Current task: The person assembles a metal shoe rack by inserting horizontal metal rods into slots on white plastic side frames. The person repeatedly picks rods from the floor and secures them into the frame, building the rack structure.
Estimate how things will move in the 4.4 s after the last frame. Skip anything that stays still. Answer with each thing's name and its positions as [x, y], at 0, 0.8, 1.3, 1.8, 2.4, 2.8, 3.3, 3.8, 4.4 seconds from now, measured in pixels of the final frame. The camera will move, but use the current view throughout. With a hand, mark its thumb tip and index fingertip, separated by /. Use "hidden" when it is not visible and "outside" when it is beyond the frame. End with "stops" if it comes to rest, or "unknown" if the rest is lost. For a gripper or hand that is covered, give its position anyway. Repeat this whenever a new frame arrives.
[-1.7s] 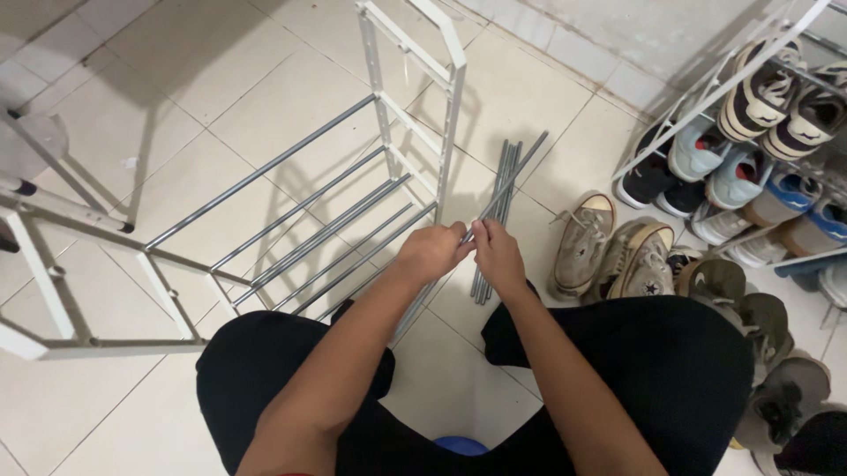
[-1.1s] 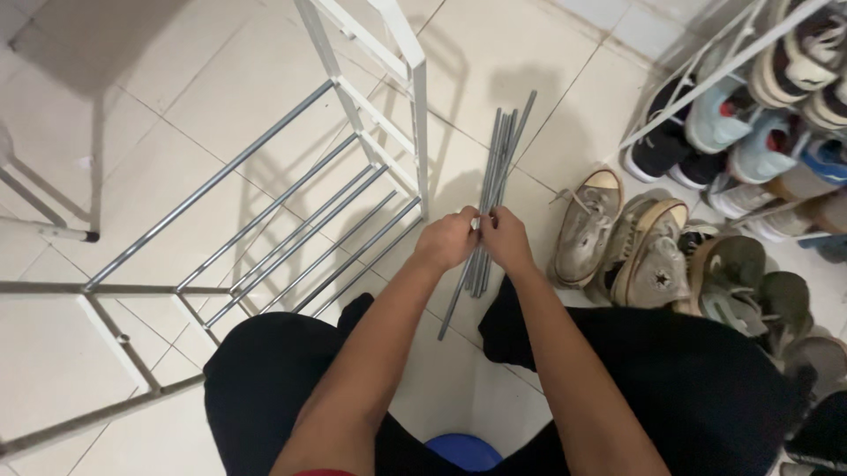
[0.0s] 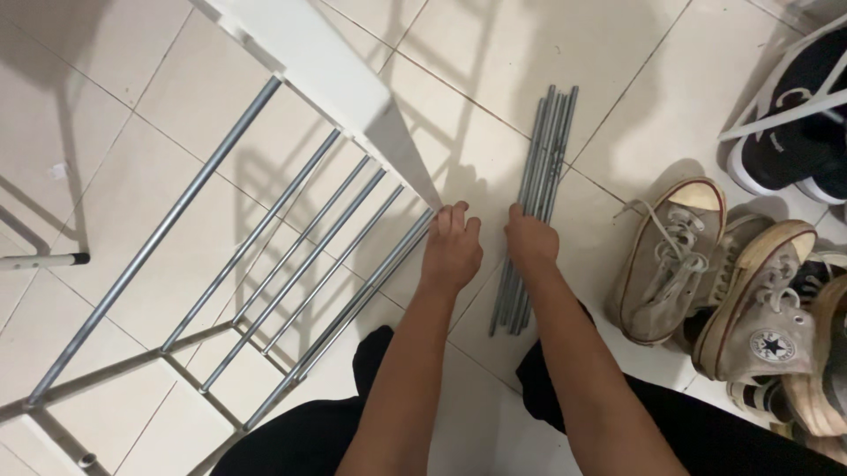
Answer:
white shoe rack frame with rods: [245, 258] [245, 258] [245, 258] [295, 301] [310, 314] [341, 333] [338, 336] [338, 335] [320, 317]
gray metal rod: [153, 241] [153, 241] [153, 241] [216, 263] [244, 277] [321, 298] [309, 295] [315, 295] [283, 277]
left hand: [472, 241]/[474, 227] [420, 259]/[413, 237] [140, 318]/[120, 302] [62, 351]/[71, 365] [42, 342]/[52, 353] [71, 356]/[86, 360] [59, 360]/[80, 360] [72, 354]/[79, 358] [47, 350]/[71, 353]
right hand: [511, 225]/[519, 217] [425, 230]/[431, 220] [219, 269]/[163, 226] [244, 262]/[220, 250] [185, 316]/[173, 292] [137, 334]/[134, 319] [108, 334]/[133, 311] [99, 329]/[156, 326] [116, 326]/[114, 317]

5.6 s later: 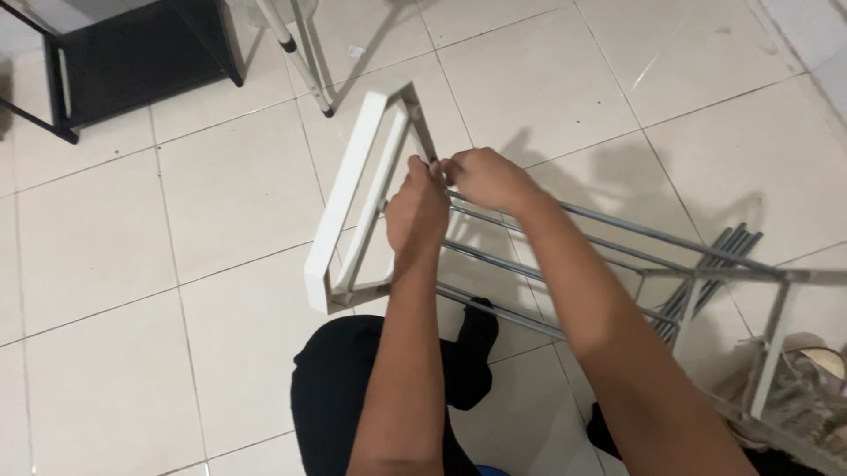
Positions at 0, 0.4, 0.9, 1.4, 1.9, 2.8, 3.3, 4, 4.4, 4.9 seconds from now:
white shoe rack frame with rods: [562, 268] [556, 258] [555, 256] [555, 259] [558, 255] [554, 259] [549, 257] [554, 255] [556, 260] [570, 264]
gray metal rod: [611, 222] [603, 206] [603, 203] [602, 211] [606, 201] [603, 211] [599, 210] [596, 205] [581, 197] [586, 191]
left hand: [440, 165]/[424, 177] [433, 164]/[419, 174] [428, 159]/[421, 176] [430, 160]/[417, 170] [430, 157]/[425, 168] [427, 161]/[420, 175] [422, 156]/[420, 172] [429, 159]/[410, 149] [437, 168]/[408, 155] [467, 210]/[438, 167]
right hand: [445, 162]/[448, 180] [444, 171]/[449, 168] [441, 165]/[453, 173] [445, 167]/[453, 179] [446, 170]/[445, 163] [434, 166]/[443, 167] [430, 169]/[443, 177] [464, 194]/[470, 174] [649, 257]/[692, 222] [743, 274]/[778, 226]

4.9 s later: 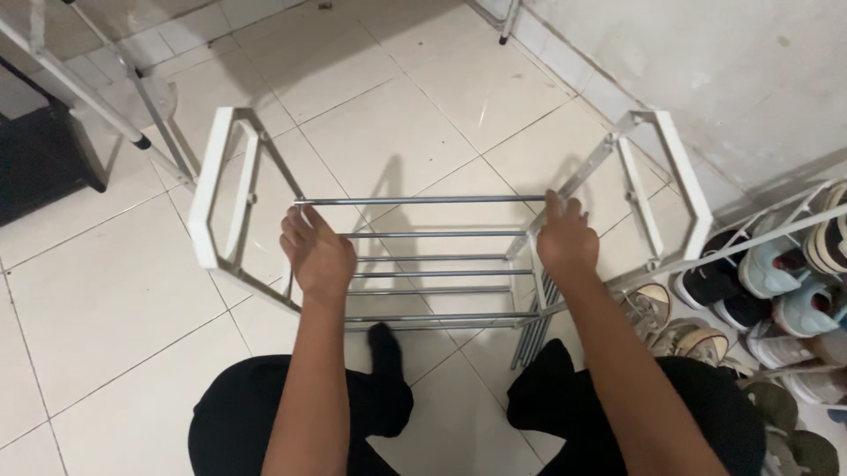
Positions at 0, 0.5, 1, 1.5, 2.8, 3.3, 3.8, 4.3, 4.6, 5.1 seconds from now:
white shoe rack frame with rods: [430, 258] [415, 258] [404, 274] [401, 286] [400, 291] [402, 290] [400, 290] [401, 286] [392, 281] [385, 273]
gray metal rod: [423, 200] [421, 197] [412, 202] [405, 212] [405, 217] [407, 217] [404, 218] [377, 228] stops
left hand: [337, 237]/[302, 208] [506, 229]/[511, 198] [526, 205]/[535, 186] [540, 197]/[532, 198] [544, 198]/[525, 204] [542, 195]/[533, 196] [547, 194]/[529, 201] [520, 212]/[501, 212] [499, 204]/[505, 196] [485, 206]/[488, 171]
right hand: [548, 230]/[555, 192] [550, 216]/[555, 171] [556, 189]/[565, 190] [555, 193]/[565, 189] [556, 187]/[567, 181] [556, 190]/[566, 185] [554, 190]/[561, 185] [552, 192]/[563, 188] [543, 178]/[550, 171] [507, 211]/[502, 187]

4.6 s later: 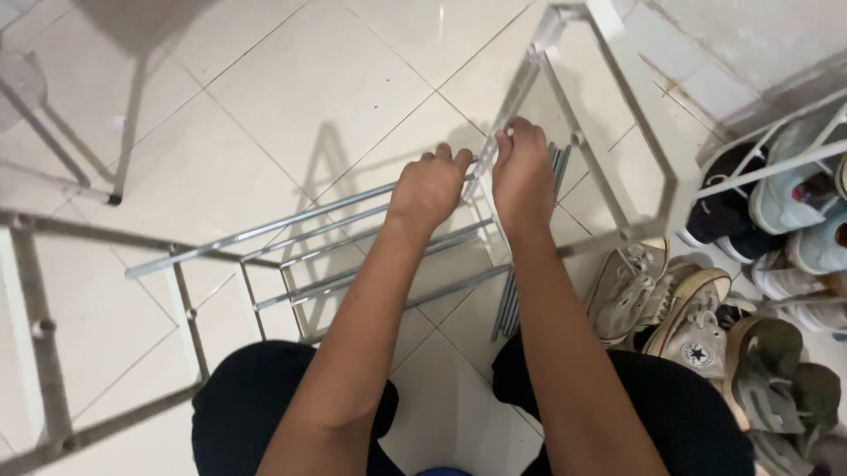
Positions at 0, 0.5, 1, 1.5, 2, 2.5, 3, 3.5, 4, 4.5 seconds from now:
white shoe rack frame with rods: [351, 264] [341, 257] [335, 251] stops
gray metal rod: [304, 216] [295, 230] [411, 299] [591, 330] [621, 329] [583, 280] [553, 269] [546, 251] [541, 240] hidden
left hand: [452, 176]/[459, 163] [430, 187]/[427, 139] [444, 305]/[420, 285] [595, 346]/[564, 339] [606, 352]/[618, 303] [576, 316]/[562, 304] [518, 288]/[521, 276] [508, 250]/[507, 239] [497, 254]/[499, 251] [445, 289]/[434, 276]
right hand: [503, 137]/[512, 125] [458, 192]/[447, 162] [595, 306]/[565, 284] [655, 305]/[665, 285] [625, 330]/[629, 313] [574, 293]/[585, 281] [552, 272]/[550, 263] [546, 260]/[542, 252] [537, 263]/[535, 254] [454, 245]/[446, 229]

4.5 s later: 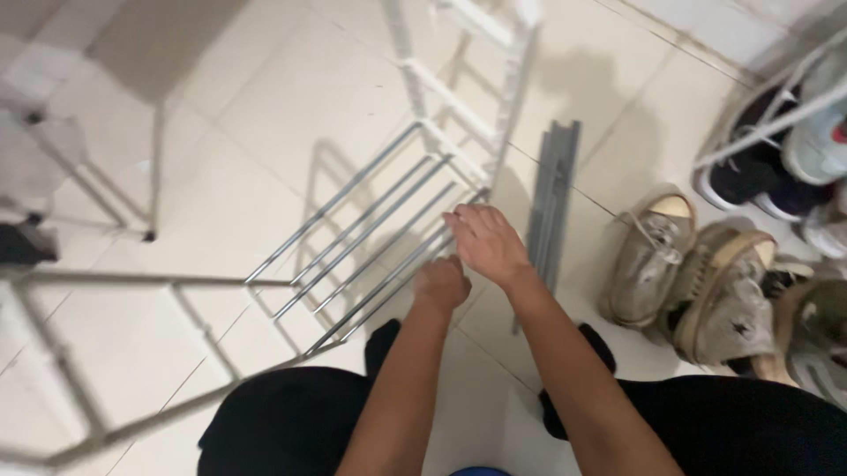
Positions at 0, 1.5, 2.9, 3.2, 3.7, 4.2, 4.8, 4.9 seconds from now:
white shoe rack frame with rods: [351, 245] [412, 183] [439, 175] [434, 182] [419, 190] [421, 188] [416, 192] [415, 193]
gray metal rod: hidden [418, 229] [439, 197] [437, 211] [410, 232] stops
left hand: [463, 280]/[451, 269] [314, 284]/[298, 283] [309, 256]/[283, 241] [302, 265]/[276, 251] [285, 270]/[258, 257] [289, 270]/[265, 256] [289, 275]/[266, 268] [288, 274]/[267, 267]
right hand: [463, 234]/[452, 218] [336, 276]/[334, 270] [320, 236]/[336, 231] [311, 253]/[326, 244] [289, 268]/[296, 252] [292, 253]/[307, 258] [285, 269]/[302, 269] [283, 270]/[299, 269]

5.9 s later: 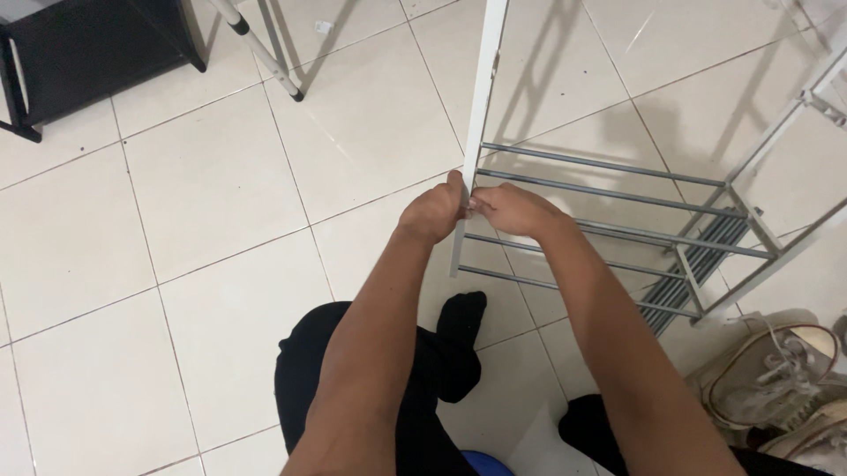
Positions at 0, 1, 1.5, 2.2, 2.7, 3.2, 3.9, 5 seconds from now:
white shoe rack frame with rods: [609, 197] [605, 197] [605, 211] [601, 214] [599, 200] [603, 197] [600, 197] [580, 204]
gray metal rod: [619, 230] [611, 232] [612, 249] [605, 247] [607, 235] [614, 231] [608, 232] [577, 234]
left hand: [466, 214]/[450, 192] [466, 210]/[447, 188] [458, 208]/[448, 191] [455, 213]/[439, 196] [458, 216]/[442, 198] [459, 212]/[442, 194] [451, 214]/[446, 195] [440, 216]/[408, 200]
right hand: [472, 202]/[475, 210] [472, 204]/[480, 200] [469, 204]/[473, 212] [459, 208]/[467, 212] [453, 209]/[470, 222] [458, 210]/[474, 217] [458, 220]/[476, 212] [740, 253]/[751, 251]

